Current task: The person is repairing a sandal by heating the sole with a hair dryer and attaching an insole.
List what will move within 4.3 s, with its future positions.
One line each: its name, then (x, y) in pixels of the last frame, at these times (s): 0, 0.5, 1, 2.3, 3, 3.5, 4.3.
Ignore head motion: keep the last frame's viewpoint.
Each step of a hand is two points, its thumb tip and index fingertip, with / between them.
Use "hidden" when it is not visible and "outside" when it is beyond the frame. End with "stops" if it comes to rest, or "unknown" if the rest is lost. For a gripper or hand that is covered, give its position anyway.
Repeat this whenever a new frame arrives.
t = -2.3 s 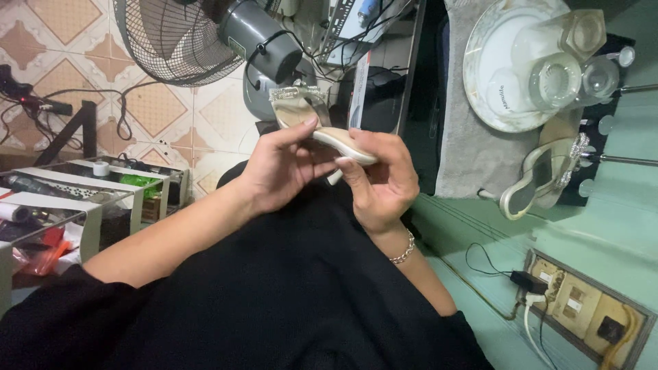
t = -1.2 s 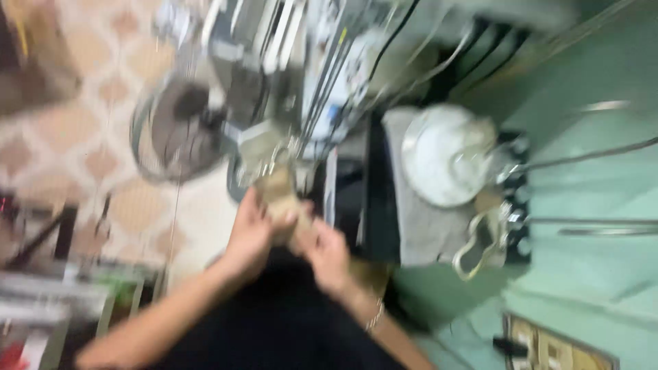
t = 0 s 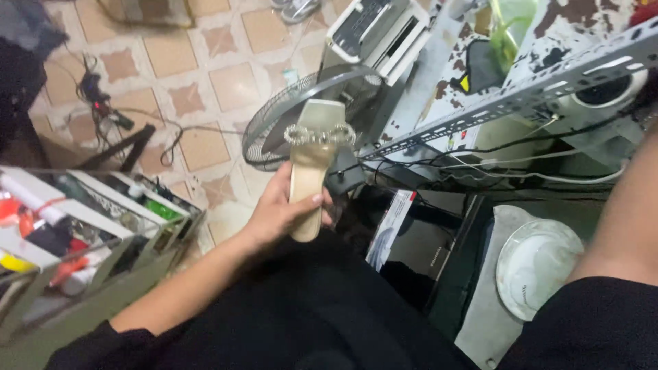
cream heeled sandal with rhinestone bow: (313, 166) (316, 164) (312, 156) (311, 143) (293, 128) (286, 125) (327, 154)
red and black hair dryer: hidden hidden hidden (483, 256) (463, 291) (480, 294) (460, 276)
left hand: (319, 196)/(316, 164) (312, 178)/(321, 162) (306, 180)/(320, 157) (266, 149)/(314, 148) (270, 136)/(295, 124) (265, 135)/(289, 127) (282, 176)/(320, 141)

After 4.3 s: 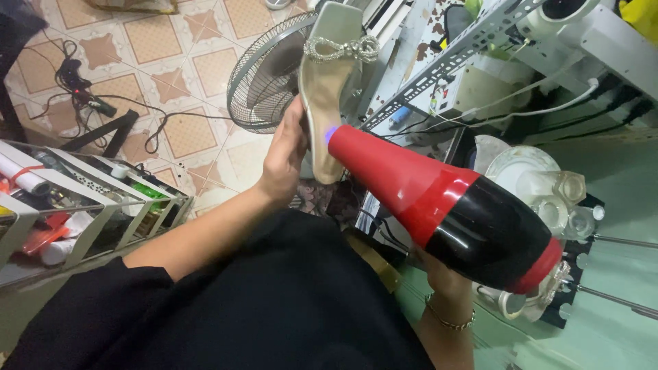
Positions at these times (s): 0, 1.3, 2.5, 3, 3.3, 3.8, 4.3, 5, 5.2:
cream heeled sandal with rhinestone bow: (327, 92) (331, 103) (318, 127) (309, 121) (304, 119) (327, 134) (322, 156) (326, 156) (328, 158)
red and black hair dryer: (452, 211) (468, 190) (569, 38) (574, 49) (580, 49) hidden hidden hidden hidden
left hand: (287, 110)/(320, 85) (311, 125)/(329, 96) (317, 134)/(324, 134) (313, 116)/(318, 124) (308, 114)/(312, 119) (323, 122)/(330, 124) (322, 139)/(328, 145) stops
right hand: (421, 236)/(420, 236) (419, 220)/(421, 219) (516, 61)/(513, 78) (553, 51)/(552, 59) (563, 68)/(574, 68) (356, 125)/(380, 96) (336, 144)/(333, 141) (336, 147)/(336, 143) (331, 154)/(336, 144)

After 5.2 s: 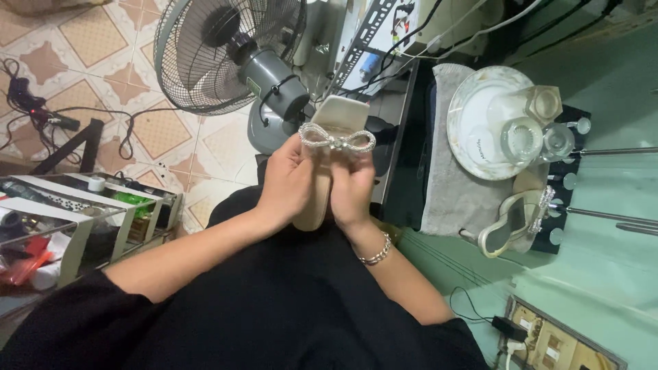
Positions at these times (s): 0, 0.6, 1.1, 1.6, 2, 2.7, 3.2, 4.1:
cream heeled sandal with rhinestone bow: (327, 162) (333, 164) (330, 167) (323, 143) (323, 143) (326, 139) (327, 149) (337, 152)
left hand: (315, 142)/(327, 142) (295, 147)/(338, 146) (300, 139)/(337, 149) (331, 155)/(327, 138) (330, 155)/(333, 135) (339, 142)/(344, 142) (334, 141)/(342, 148) (347, 143)/(348, 163)
right hand: (331, 154)/(336, 140) (323, 155)/(334, 135) (318, 168)/(334, 139) (321, 174)/(327, 143) (319, 192)/(340, 146) (311, 196)/(353, 151) (309, 198)/(361, 156) (313, 198)/(372, 161)

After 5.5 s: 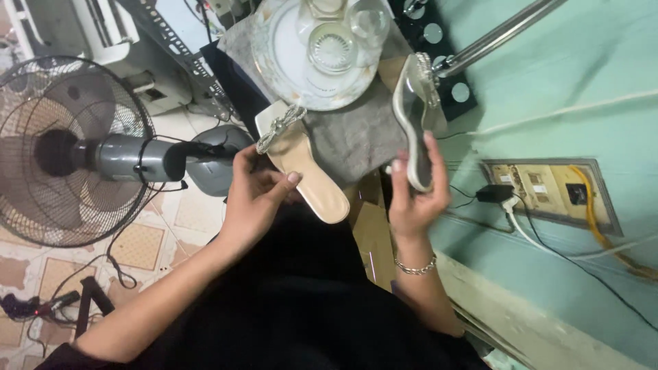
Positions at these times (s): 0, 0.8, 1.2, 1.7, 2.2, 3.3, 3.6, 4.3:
cream heeled sandal with rhinestone bow: (415, 118) (245, 196) (216, 204) (195, 211) (205, 195) (209, 194) (208, 196) (216, 209)
beige insole: (391, 74) (391, 74) (428, 58) (466, 67) (309, 205) (266, 186) (255, 181) hidden
left hand: (294, 175)/(264, 148) (177, 168)/(276, 143) (169, 172)/(252, 155) (162, 183)/(228, 151) (180, 177)/(238, 147) (202, 184)/(250, 155) (207, 186)/(255, 159) (217, 230)/(229, 156)
right hand: (398, 162)/(426, 136) (299, 271)/(296, 204) (415, 80)/(444, 63) (464, 71)/(472, 61) (314, 221)/(311, 162) (271, 196)/(273, 182) (261, 192)/(260, 177) (300, 207)/(294, 187)

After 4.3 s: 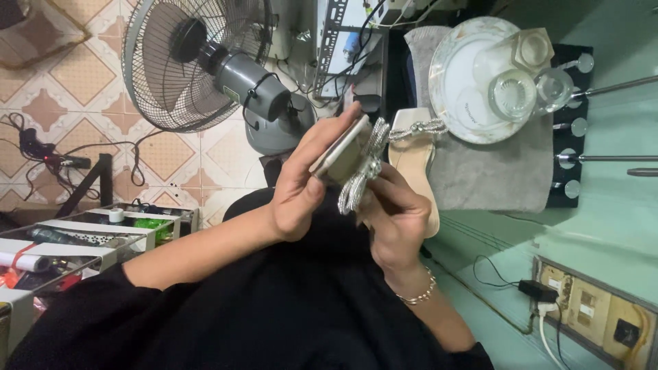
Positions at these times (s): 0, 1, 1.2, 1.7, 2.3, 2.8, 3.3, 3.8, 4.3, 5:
cream heeled sandal with rhinestone bow: (352, 166) (352, 179) (352, 180) (350, 176) (350, 178) (347, 179) (328, 163) (313, 154) stops
beige insole: hidden (347, 230) (347, 227) (351, 223) (350, 223) (349, 222) (337, 195) (322, 181) (318, 187) (321, 182)
left hand: (314, 180)/(344, 114) (322, 198)/(360, 131) (318, 194)/(358, 134) (313, 193)/(359, 131) (315, 199)/(351, 129) (303, 211)/(347, 132) (282, 156)/(322, 139) (252, 126)/(318, 118) (315, 163)/(311, 117) (324, 139)/(332, 123)
right hand: (360, 194)/(364, 173) (353, 192)/(352, 170) (347, 189)/(352, 170) (346, 181)/(349, 179) (347, 175)/(350, 163) (344, 171)/(344, 166) (337, 162)/(330, 158) (330, 179)/(333, 160) (335, 173)/(350, 146) (332, 173)/(355, 147)

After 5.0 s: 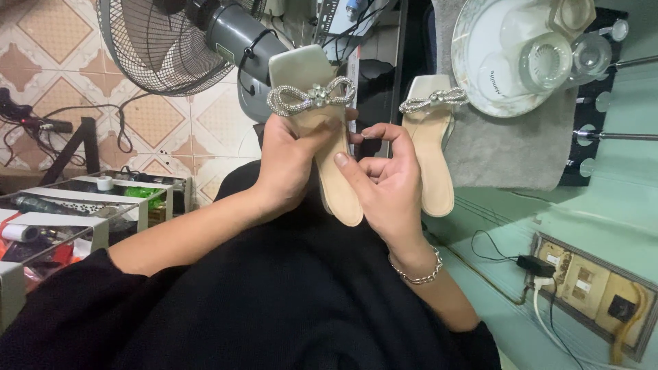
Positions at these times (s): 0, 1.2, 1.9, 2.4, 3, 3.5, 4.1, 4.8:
cream heeled sandal with rhinestone bow: (323, 134) (323, 120) (325, 117) (319, 114) (318, 112) (318, 105) (319, 100) (309, 99)
beige insole: (333, 164) (334, 152) (335, 148) (329, 148) (328, 144) (331, 139) (332, 131) (321, 130)
left hand: (336, 122)/(345, 107) (335, 106)/(344, 94) (338, 101)/(345, 86) (331, 100)/(335, 84) (327, 96)/(333, 81) (326, 88)/(333, 72) (336, 111)/(320, 78) (329, 108)/(332, 94)
right hand: (342, 157)/(366, 133) (351, 175)/(379, 145) (354, 172)/(382, 141) (342, 174)/(371, 140) (342, 171)/(377, 138) (362, 176)/(357, 144) (328, 178)/(330, 163) (321, 184)/(325, 164)

